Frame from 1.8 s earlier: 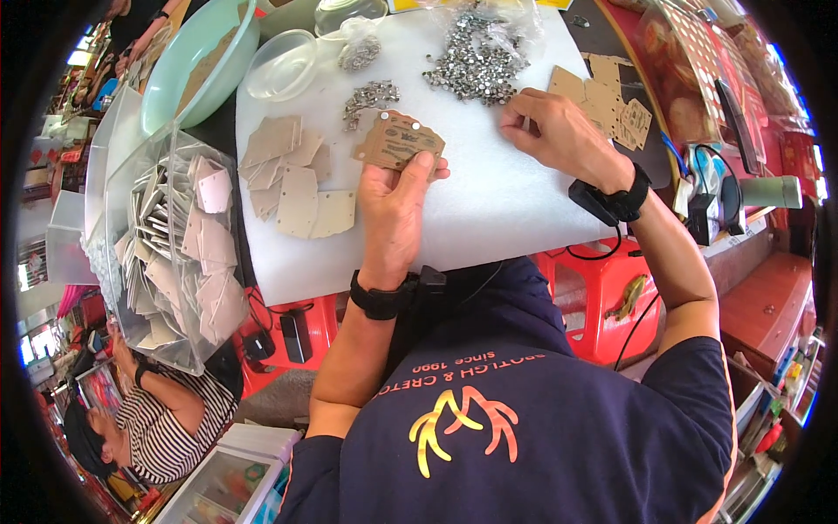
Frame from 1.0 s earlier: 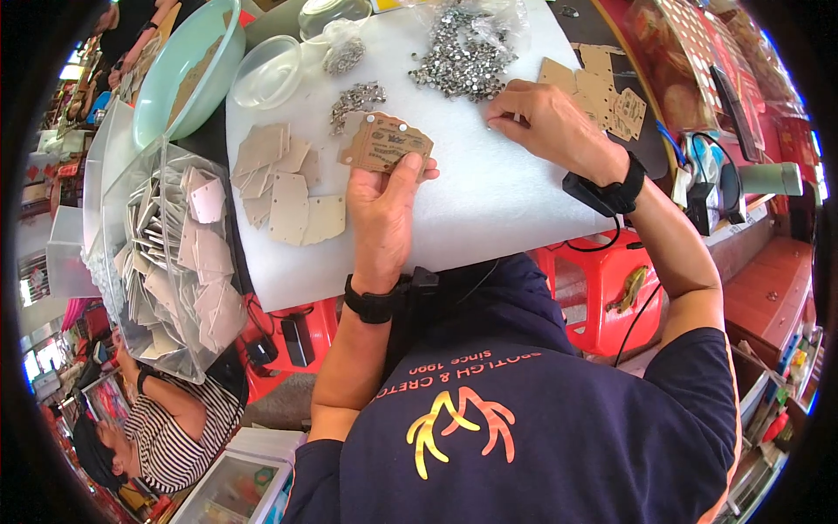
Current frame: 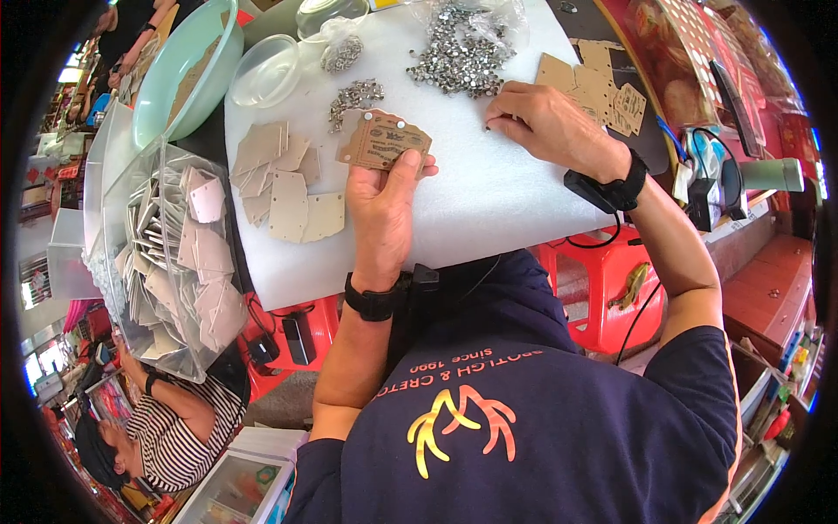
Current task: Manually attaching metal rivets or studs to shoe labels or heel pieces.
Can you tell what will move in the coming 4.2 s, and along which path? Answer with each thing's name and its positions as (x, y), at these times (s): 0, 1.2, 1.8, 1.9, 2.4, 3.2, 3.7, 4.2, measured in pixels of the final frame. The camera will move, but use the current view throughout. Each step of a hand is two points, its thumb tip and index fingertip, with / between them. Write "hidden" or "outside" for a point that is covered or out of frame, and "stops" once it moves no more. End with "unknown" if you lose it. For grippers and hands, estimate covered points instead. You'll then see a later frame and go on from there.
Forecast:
brown printed heel piece with rivets: (385, 141) (383, 141) (384, 141) (383, 140) (381, 142) (345, 174) (356, 170) (359, 169)
small metal rivet: (487, 127) (458, 120) (462, 120) (460, 124) hidden hidden hidden (433, 141)
left hand: (411, 154)/(396, 123) (410, 152)/(403, 131) (411, 154)/(400, 126) (412, 151)/(399, 125) (408, 155)/(400, 130) (370, 188)/(359, 161) (380, 183)/(371, 158) (384, 185)/(371, 155)
right hand: (500, 123)/(498, 117) (469, 110)/(452, 123) (472, 115)/(460, 119) (466, 124)/(462, 128) (484, 119)/(487, 114) (426, 164)/(426, 158) (451, 138)/(453, 134) (440, 123)/(443, 116)

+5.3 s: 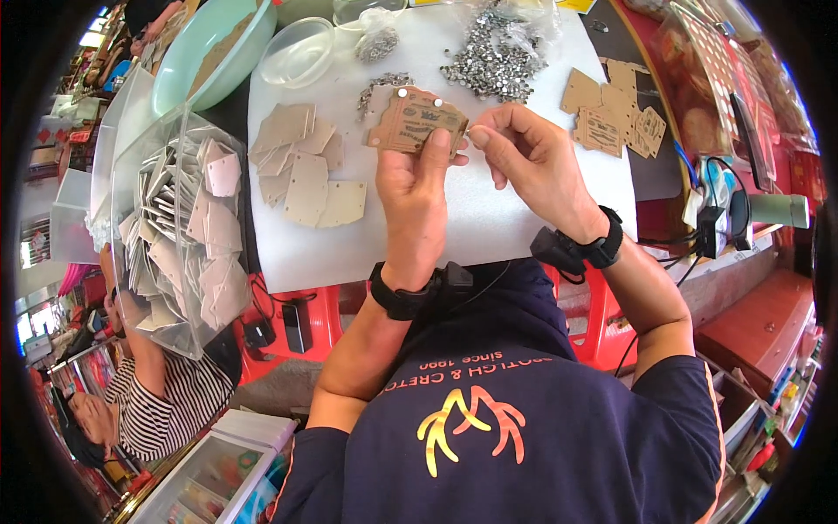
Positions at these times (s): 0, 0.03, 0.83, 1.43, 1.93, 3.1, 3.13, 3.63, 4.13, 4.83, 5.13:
brown printed heel piece with rivets: (418, 123) (419, 123) (417, 126) (421, 131) (421, 132) (430, 138) (429, 137) (469, 148) outside hidden hidden
left hand: (442, 133)/(429, 102) (443, 133)/(430, 101) (441, 134)/(431, 106) (453, 142)/(442, 117) (455, 144)/(448, 125) (453, 151)/(441, 118) (451, 151)/(441, 117) (445, 160)/(452, 141) (431, 159)/(441, 149) stops
right hand: (479, 133)/(477, 138) (478, 134)/(475, 140) (470, 134)/(468, 128) (468, 141)/(472, 132) (477, 142)/(468, 138) (475, 148)/(469, 147) (475, 148)/(469, 147) (514, 166)/(516, 170) outside (526, 117)/(525, 114) (489, 128)/(480, 123)

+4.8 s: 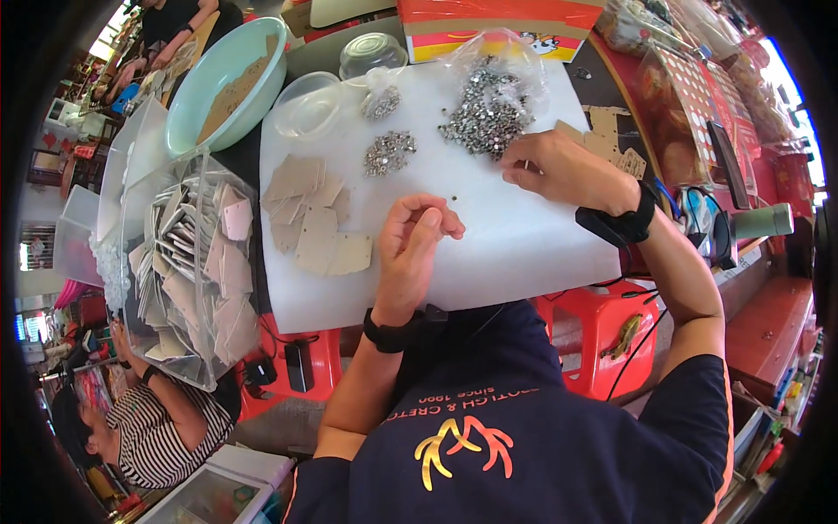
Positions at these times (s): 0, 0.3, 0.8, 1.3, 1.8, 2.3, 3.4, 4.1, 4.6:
left hand: (431, 213)/(444, 205) (431, 215)/(441, 207) (435, 213)/(443, 203) (435, 215)/(443, 206) (435, 215)/(443, 208) (442, 219)/(448, 210) (478, 233)/(479, 225) (479, 233)/(481, 226) (486, 232)/(485, 224)
right hand: (514, 172)/(513, 168) (481, 189)/(473, 184) (439, 304)/(429, 294) outside/(439, 518) outside outside outside/(378, 502) outside/(405, 501) outside

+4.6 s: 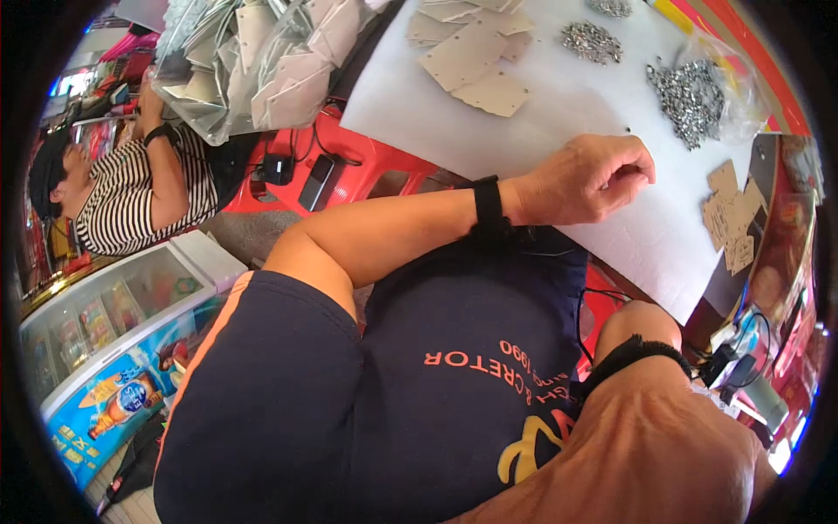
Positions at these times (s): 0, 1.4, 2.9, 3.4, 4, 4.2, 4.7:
small metal rivet: (627, 128) (627, 128) hidden (613, 53) hidden hidden hidden
left hand: (638, 182)/(644, 174) (630, 183)/(637, 177) (591, 98)/(597, 99) (592, 71)/(594, 67) (584, 85)/(590, 79) stops

